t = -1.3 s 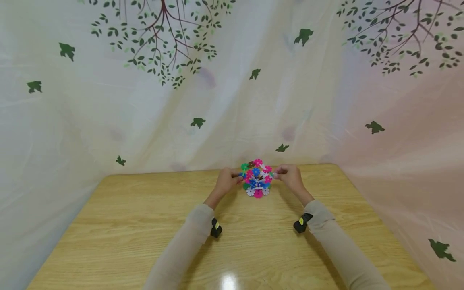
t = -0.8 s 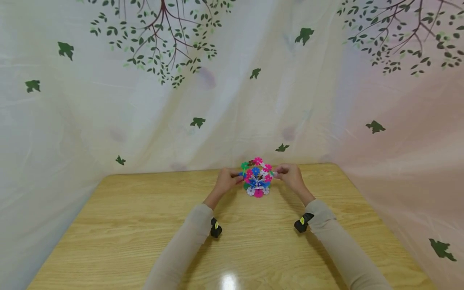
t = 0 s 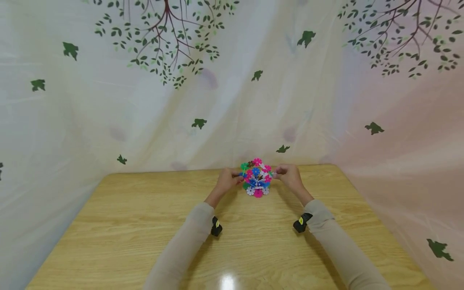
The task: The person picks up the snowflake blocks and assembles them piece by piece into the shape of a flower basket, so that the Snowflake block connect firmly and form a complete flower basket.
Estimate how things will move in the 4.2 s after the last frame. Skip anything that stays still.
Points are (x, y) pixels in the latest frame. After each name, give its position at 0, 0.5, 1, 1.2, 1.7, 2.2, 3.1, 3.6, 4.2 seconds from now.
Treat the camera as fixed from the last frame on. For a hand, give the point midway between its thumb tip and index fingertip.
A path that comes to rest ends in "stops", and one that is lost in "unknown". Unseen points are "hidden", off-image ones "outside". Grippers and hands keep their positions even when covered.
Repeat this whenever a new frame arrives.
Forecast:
left hand: (244, 178) (243, 177) (242, 178) (242, 179) (241, 178) (241, 178) (238, 177) (221, 167) (219, 178)
right hand: (274, 174) (274, 173) (272, 175) (272, 174) (271, 175) (271, 175) (273, 175) (281, 160) (283, 175)

